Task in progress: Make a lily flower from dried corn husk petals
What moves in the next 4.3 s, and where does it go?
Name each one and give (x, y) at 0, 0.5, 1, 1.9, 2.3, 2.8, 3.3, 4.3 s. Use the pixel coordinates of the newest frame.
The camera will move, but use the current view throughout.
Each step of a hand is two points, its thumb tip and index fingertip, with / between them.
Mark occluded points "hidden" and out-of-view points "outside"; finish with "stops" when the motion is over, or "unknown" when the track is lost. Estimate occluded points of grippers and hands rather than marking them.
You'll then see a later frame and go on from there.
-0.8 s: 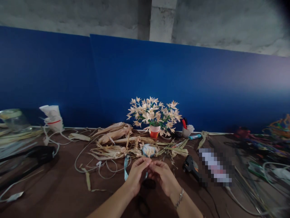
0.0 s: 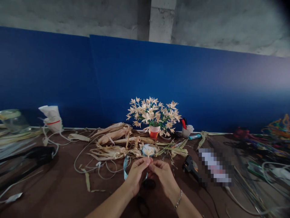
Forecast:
small corn husk flower: (149, 154) (154, 156) stops
black hot glue gun: (191, 167) (191, 167) (191, 167) (176, 168) (168, 169) (168, 168) (167, 169) (168, 171)
left hand: (150, 160)/(152, 162) (155, 165)/(155, 168) (155, 165)/(154, 168) stops
right hand: (149, 164)/(149, 167) (153, 161)/(155, 166) (156, 162)/(157, 162) unknown

